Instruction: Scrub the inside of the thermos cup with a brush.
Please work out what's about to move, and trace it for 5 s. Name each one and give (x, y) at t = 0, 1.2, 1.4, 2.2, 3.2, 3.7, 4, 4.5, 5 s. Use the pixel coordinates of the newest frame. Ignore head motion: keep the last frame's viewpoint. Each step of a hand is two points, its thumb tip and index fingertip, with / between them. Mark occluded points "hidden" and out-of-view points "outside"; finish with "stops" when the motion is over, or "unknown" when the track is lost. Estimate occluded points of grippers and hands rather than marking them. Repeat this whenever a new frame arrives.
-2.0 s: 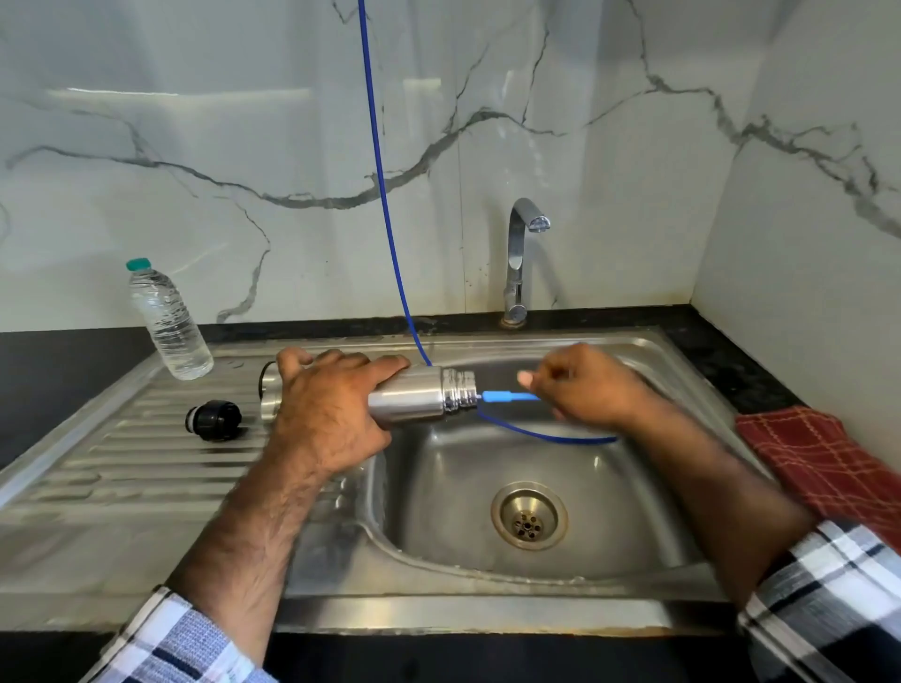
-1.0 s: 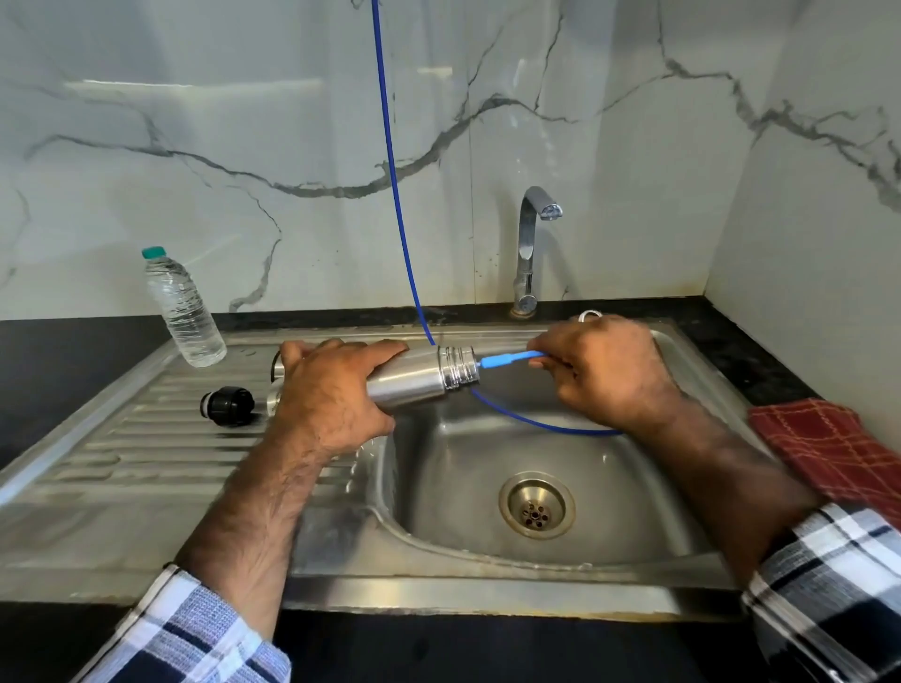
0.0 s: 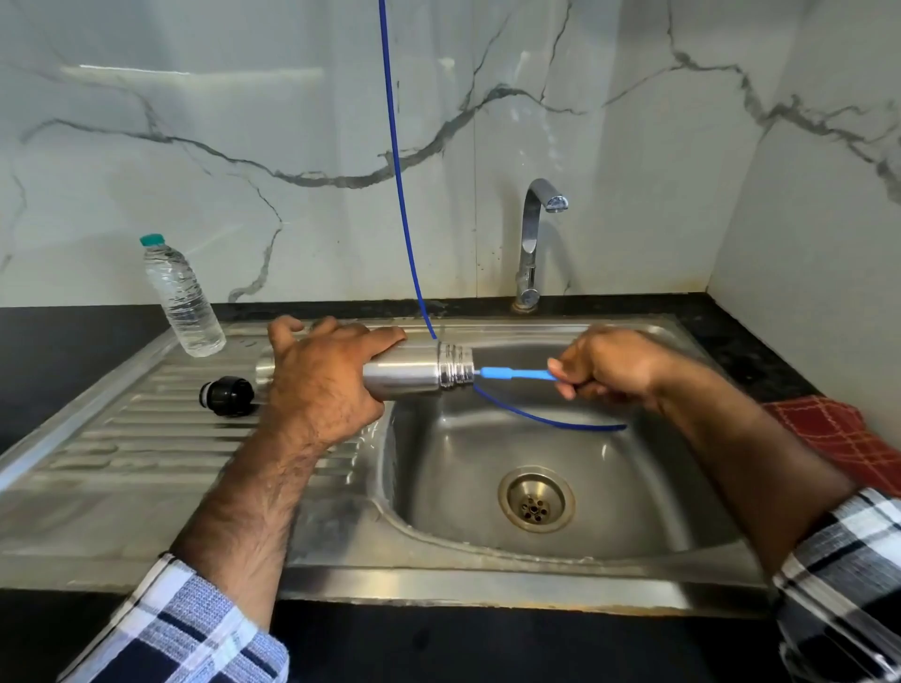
stainless steel thermos: (370, 369) (378, 368) (388, 360) (393, 360) (420, 373) (396, 366) (414, 371) (395, 366) (383, 366)
blue and white bottle brush: (491, 373) (509, 346) (505, 348) (550, 318) (526, 333) (545, 311) (518, 324) (572, 292) (497, 332)
left hand: (381, 410)/(395, 337) (399, 411)/(402, 327) (403, 409)/(405, 324) (419, 401)/(406, 316) (442, 414)/(433, 328) (425, 408)/(412, 324) (440, 416)/(428, 331) (426, 416)/(410, 335) (410, 404)/(400, 320)
right hand: (547, 361)/(569, 387) (598, 322)/(595, 323) (566, 331)/(569, 338) (672, 265)/(656, 279) (608, 276)/(596, 289) (656, 258)/(640, 268) (588, 276)/(575, 291) (704, 224)/(690, 237) (575, 296)/(583, 228)

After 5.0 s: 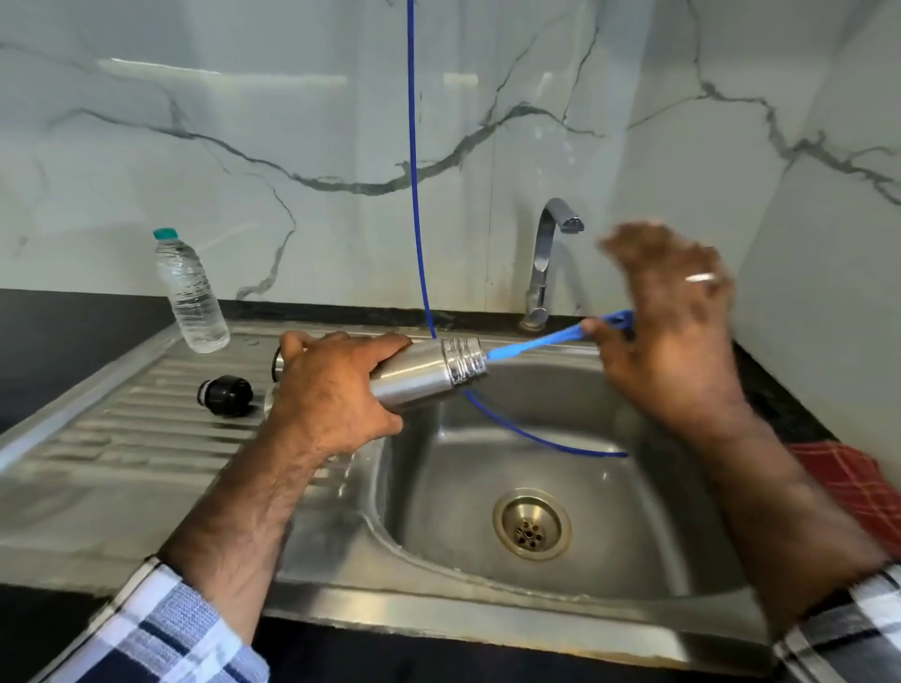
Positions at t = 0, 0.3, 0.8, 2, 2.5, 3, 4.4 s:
stainless steel thermos: (384, 379) (403, 394) (366, 380) (365, 372) (394, 374) (367, 370) (317, 346)
blue and white bottle brush: (504, 352) (504, 410) (559, 381) (556, 388) (542, 395) (518, 384) (546, 361)
left hand: (409, 419)/(406, 333) (399, 438)/(424, 361) (379, 419)/(392, 337) (366, 417)/(392, 341) (391, 406)/(422, 342) (373, 414)/(397, 336) (332, 387)/(338, 309)
right hand: (587, 322)/(599, 253) (507, 405)/(527, 429) (583, 389)/(586, 393) (525, 374)/(524, 363) (494, 411)/(508, 396) (513, 389)/(523, 387) (579, 359)/(580, 377)

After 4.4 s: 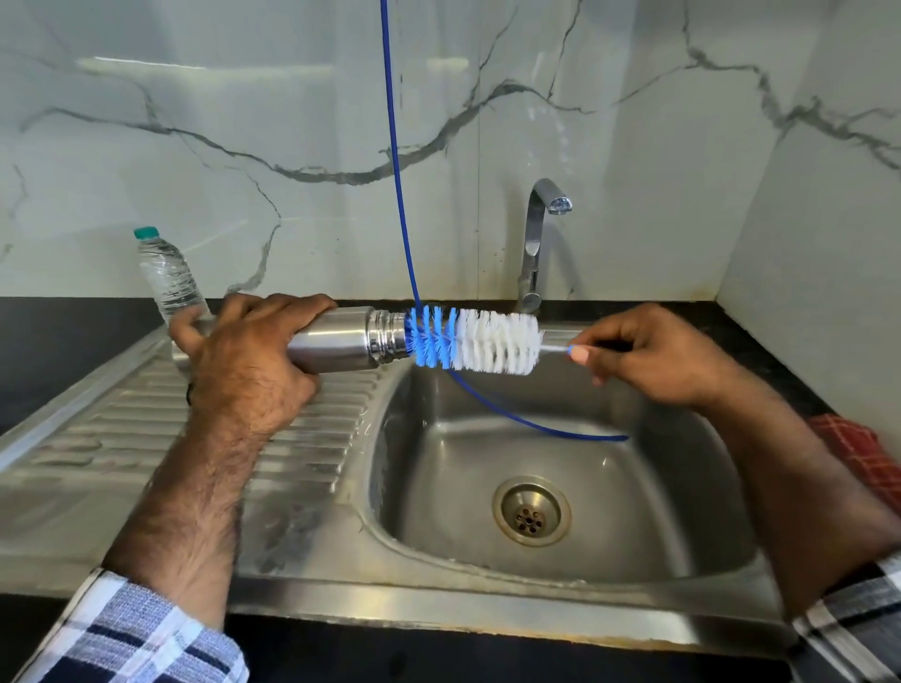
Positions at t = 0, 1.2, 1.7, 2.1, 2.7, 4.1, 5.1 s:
stainless steel thermos: (301, 341) (292, 341) (309, 347) (331, 356) (332, 361) (324, 356) (285, 327)
blue and white bottle brush: (535, 346) (520, 384) (548, 323) (578, 330) (577, 318) (574, 320) (545, 374)
left hand: (319, 382)/(321, 302) (305, 376)/(317, 301) (327, 389)/(334, 304) (341, 397)/(363, 317) (338, 408)/(367, 326) (336, 402)/(359, 323) (312, 366)/(305, 288)
right hand: (569, 343)/(571, 361) (554, 401)/(561, 425) (603, 319)/(598, 309) (617, 332)/(607, 323) (642, 297)/(629, 294) (643, 298)/(636, 297) (603, 416)/(602, 402)

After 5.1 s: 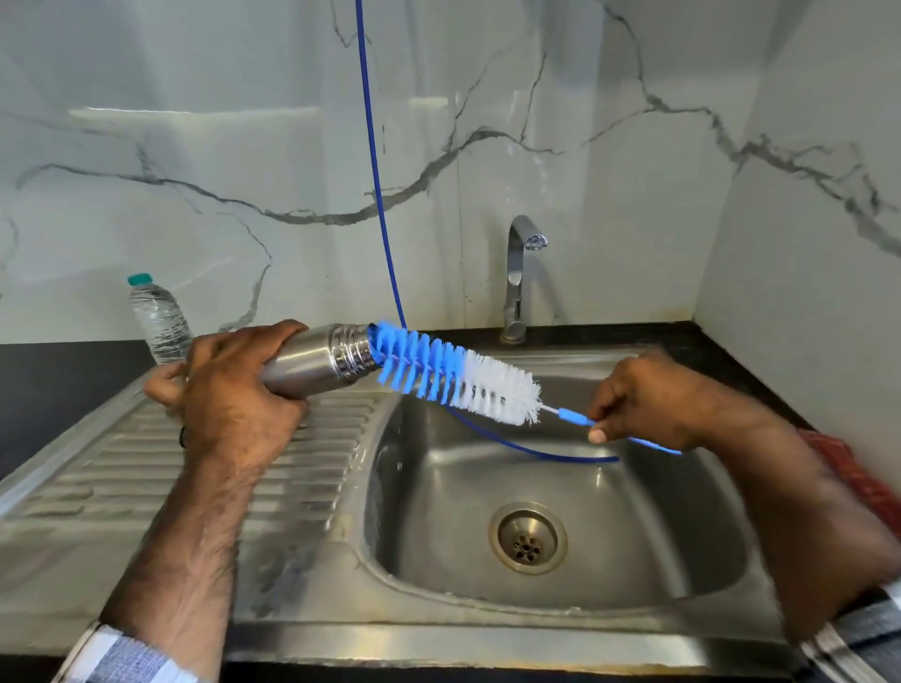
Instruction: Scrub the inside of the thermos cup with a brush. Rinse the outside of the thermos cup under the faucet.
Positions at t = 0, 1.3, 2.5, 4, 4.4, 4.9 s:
stainless steel thermos: (279, 368) (317, 380) (270, 313) (272, 341) (425, 367) (570, 462)
blue and white bottle brush: (532, 401) (564, 368) (446, 314) (329, 328) stops
left hand: (306, 403)/(297, 329) (315, 414)/(347, 351) (326, 338)/(273, 295) (316, 352)/(275, 322) (475, 389)/(437, 357) (478, 404)/(461, 386)
right hand: (591, 440)/(588, 427) (650, 348)/(639, 339) (519, 331)/(520, 332) (338, 260)/(336, 262) (417, 310)/(418, 281) (490, 407)/(521, 407)

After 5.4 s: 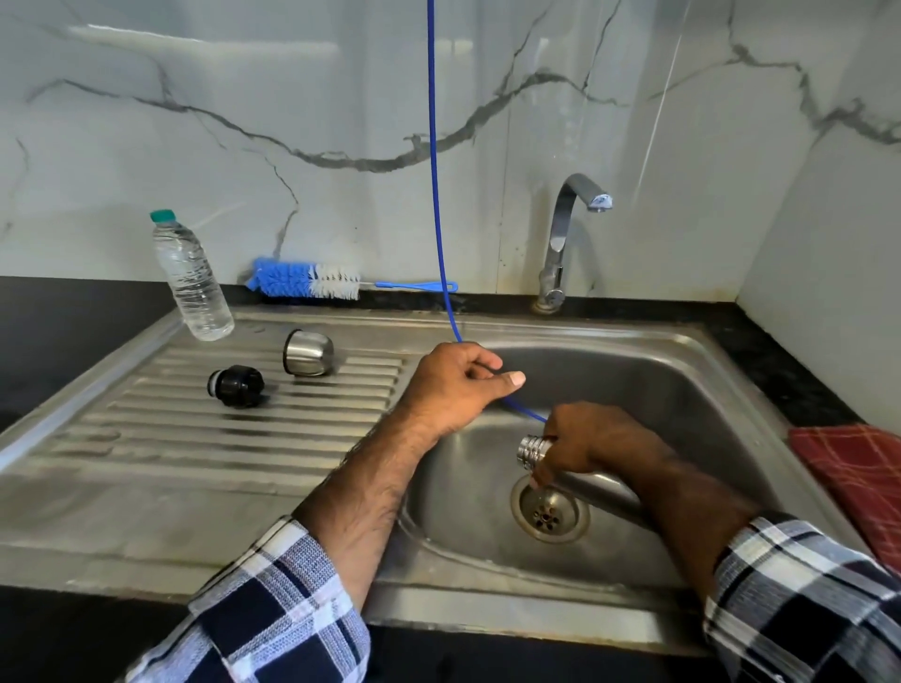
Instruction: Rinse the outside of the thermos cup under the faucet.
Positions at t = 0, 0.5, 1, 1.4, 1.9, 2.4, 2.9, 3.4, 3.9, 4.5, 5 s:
stainless steel thermos: (598, 486) (639, 448) (590, 422) (578, 396) (570, 398) (563, 400) (558, 398) (570, 343) (563, 392) (567, 404) (562, 360)
left hand: (521, 377)/(501, 367) (515, 374)/(500, 369) (508, 342)/(502, 346) (576, 275)/(564, 259) (540, 290)/(531, 289) (505, 302)/(510, 306) (504, 324)/(502, 341) (494, 320)/(495, 335) stops
right hand: (529, 482)/(554, 453) (565, 502)/(565, 464) (551, 381)/(573, 365) (553, 367)/(575, 345) (545, 365)/(567, 348) (539, 367)/(562, 350) (537, 362)/(561, 344) (554, 306)/(581, 289) (537, 344)/(559, 334) (533, 357)/(555, 344) (552, 313)/(574, 301)

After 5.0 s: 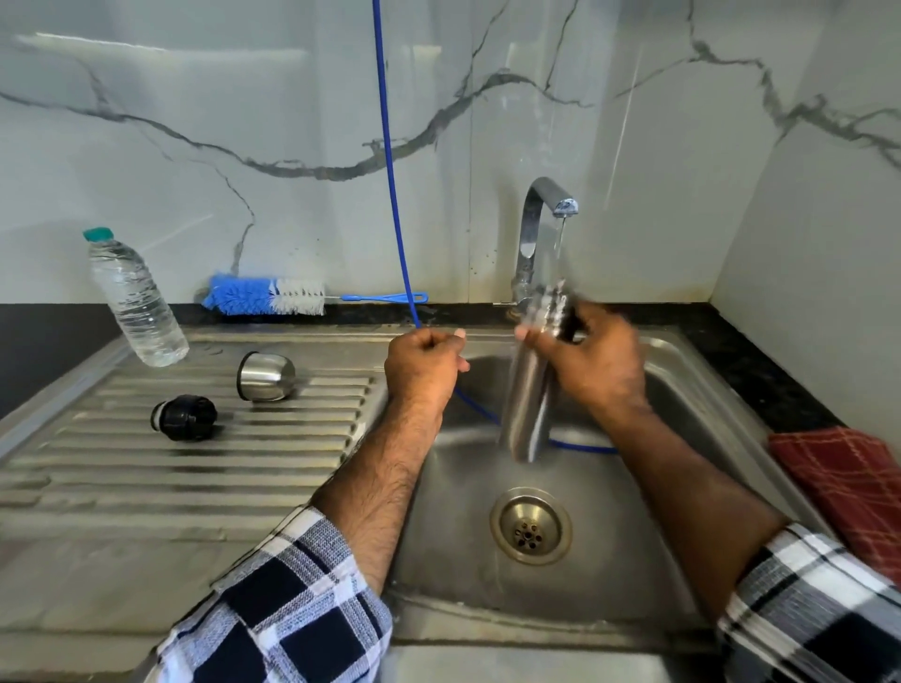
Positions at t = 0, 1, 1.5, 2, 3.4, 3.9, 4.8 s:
stainless steel thermos: (534, 375) (555, 411) (495, 370) (477, 362) (469, 341) (475, 341) (478, 352)
left hand: (459, 333)/(462, 347) (471, 322)/(480, 368) (464, 327)/(458, 356) (464, 322)/(465, 338) (388, 321)/(397, 327) (392, 319)/(403, 324) (404, 313)/(419, 315)
right hand: (520, 326)/(544, 311) (543, 394)/(533, 426) (548, 332)/(555, 343) (498, 330)/(500, 361) (560, 293)/(545, 324) (550, 298)/(532, 328) (543, 339)/(527, 367)

